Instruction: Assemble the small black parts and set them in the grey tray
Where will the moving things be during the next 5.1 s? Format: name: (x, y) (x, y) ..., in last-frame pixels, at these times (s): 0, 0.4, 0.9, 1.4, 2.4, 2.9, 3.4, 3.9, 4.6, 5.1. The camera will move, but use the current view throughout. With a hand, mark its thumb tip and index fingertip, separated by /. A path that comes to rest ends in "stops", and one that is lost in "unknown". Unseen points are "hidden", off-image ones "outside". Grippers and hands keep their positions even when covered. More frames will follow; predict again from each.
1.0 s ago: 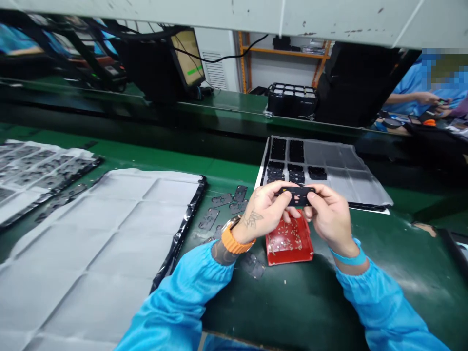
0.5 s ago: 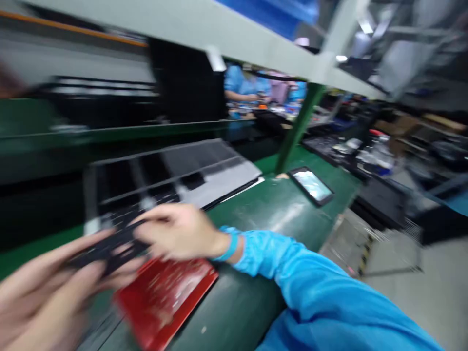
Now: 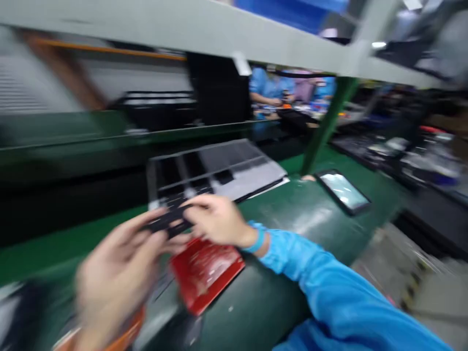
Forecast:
small black plastic plate: (172, 221) (176, 227) (186, 227) (152, 228) (175, 228) (175, 232) (183, 236) (183, 237) (182, 230) (229, 179)
left hand: (191, 217)/(189, 201) (169, 225)/(175, 221) (168, 226)/(175, 228) (162, 225)/(159, 215) (171, 237)/(169, 254) (172, 239)/(166, 257) (180, 248)/(164, 274) (182, 247)/(162, 273) (183, 238)/(181, 250) (149, 279)/(152, 266)
right hand: (178, 214)/(174, 213) (187, 218)/(187, 219) (196, 212)/(198, 220) (174, 229)/(179, 238) (195, 238)/(205, 242) (190, 229)/(190, 229) (192, 230)/(195, 236) (194, 231)/(199, 232) (184, 225)/(192, 227) (229, 174)/(230, 175)

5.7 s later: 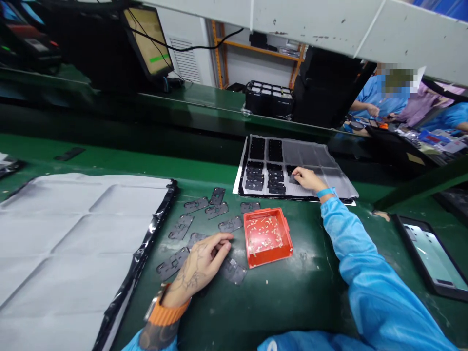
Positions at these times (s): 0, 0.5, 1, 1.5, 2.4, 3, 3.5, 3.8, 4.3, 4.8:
small black plastic plate: (294, 178) (294, 177) (294, 176) (294, 177) (295, 178) (295, 182) (293, 182) (294, 183) (288, 187) (288, 187)
small black plastic plate: (233, 271) (233, 271) (233, 271) (233, 271) (233, 271) (233, 271) (233, 271) (233, 271) (236, 271) (270, 195)
left hand: (229, 241)/(232, 240) (228, 241)/(232, 240) (226, 240)/(231, 239) (227, 241)/(231, 239) (227, 241)/(231, 239) (228, 242)/(232, 240) (227, 242)/(232, 240) (234, 259)/(238, 253) (234, 271)/(233, 271) (277, 194)/(276, 191)
right hand: (291, 177)/(292, 174) (294, 176)/(295, 170) (294, 176)/(294, 171) (294, 176)/(295, 171) (295, 177)/(295, 172) (296, 187)/(291, 180) (298, 189)/(293, 185) (301, 188)/(297, 183) (317, 198)/(311, 193) (281, 193)/(282, 189)

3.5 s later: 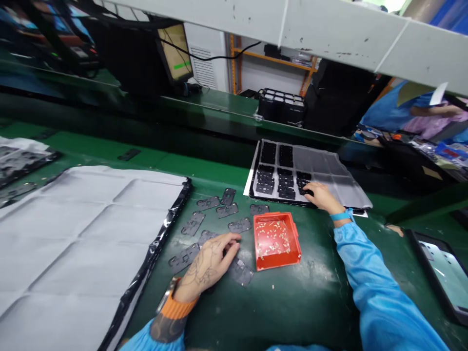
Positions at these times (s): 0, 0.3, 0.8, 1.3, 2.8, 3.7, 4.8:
small black plastic plate: (241, 272) (241, 272) (245, 272) (286, 198) (284, 198) (286, 199) (283, 203)
left hand: (238, 242)/(242, 240) (243, 259)/(248, 253) (243, 271)/(242, 270) (293, 197)/(291, 194) (287, 193)/(291, 191) (289, 200)/(297, 190) (286, 207)/(301, 199)
right hand: (308, 195)/(303, 191) (311, 194)/(308, 190) (331, 205)/(324, 200) (296, 197)/(297, 193) (302, 201)/(301, 202) (300, 209)/(296, 209) (292, 214)/(279, 206)

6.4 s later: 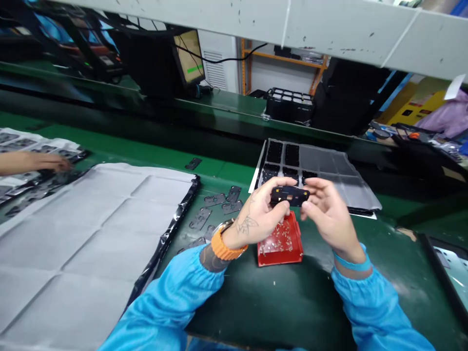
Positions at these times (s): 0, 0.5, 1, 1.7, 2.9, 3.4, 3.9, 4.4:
small black plastic plate: (290, 196) (297, 195) (294, 194) (298, 202) (280, 193) (284, 192) (287, 195) (287, 205)
left hand: (289, 205)/(296, 185) (289, 213)/(300, 188) (290, 197)/(296, 185) (292, 195)/(299, 195) (280, 192)/(285, 182) (281, 196)/(285, 185) (284, 198)/(291, 188) (286, 206)/(296, 197)
right hand: (302, 201)/(307, 186) (308, 193)/(301, 190) (303, 192)/(298, 184) (308, 193)/(301, 196) (291, 199)/(285, 191) (293, 211)/(291, 218) (293, 216)/(299, 222) (294, 203)/(296, 207)

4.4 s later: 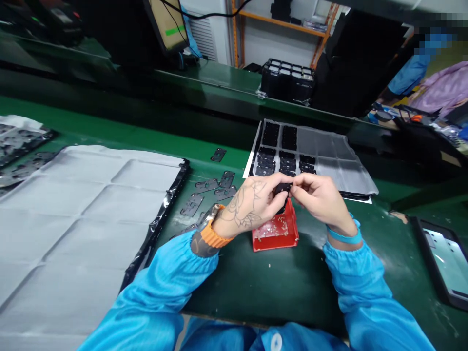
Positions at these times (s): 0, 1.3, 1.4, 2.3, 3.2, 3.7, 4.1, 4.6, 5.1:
small black plastic plate: (283, 192) (282, 192) (283, 194) (291, 193) (308, 194) (359, 169) (358, 169) (329, 173) (306, 205)
small black plastic plate: (218, 155) (218, 155) (218, 155) (218, 155) (218, 155) (235, 162) (240, 164) (230, 250) hidden
left hand: (282, 193)/(293, 184) (283, 190)/(289, 176) (283, 190)/(290, 178) (288, 201)/(298, 185) (306, 223)/(304, 191) (248, 164)/(244, 158) (244, 161)/(240, 159) (235, 238)/(242, 241) (317, 190)/(318, 182)
right hand: (291, 189)/(292, 194) (291, 188)/(288, 191) (292, 189)/(288, 190) (298, 197)/(300, 204) (315, 186)/(309, 189) (368, 165)/(368, 166) (367, 163)/(366, 165) (336, 164)/(338, 168) (309, 190)/(310, 196)

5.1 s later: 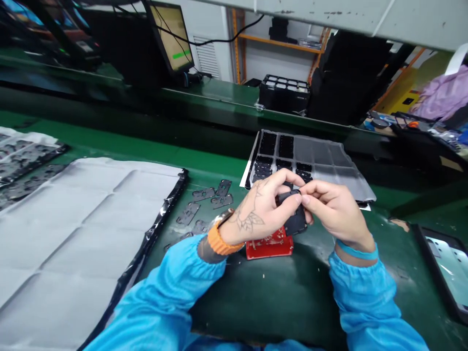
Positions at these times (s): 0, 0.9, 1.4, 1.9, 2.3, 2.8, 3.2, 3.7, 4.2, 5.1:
small black plastic plate: (292, 212) (284, 211) (327, 164) (308, 188) (307, 184) (306, 178) stops
left hand: (302, 196)/(304, 188) (278, 189)/(288, 181) (273, 194)/(274, 181) (244, 226)/(241, 234) (243, 227)/(242, 231) (305, 194)/(303, 184) (309, 204)/(305, 185) unknown
right hand: (294, 197)/(298, 202) (293, 205)/(293, 205) (333, 169)/(329, 167) (313, 184)/(307, 185) (311, 184)/(308, 182) (307, 175)/(309, 172) stops

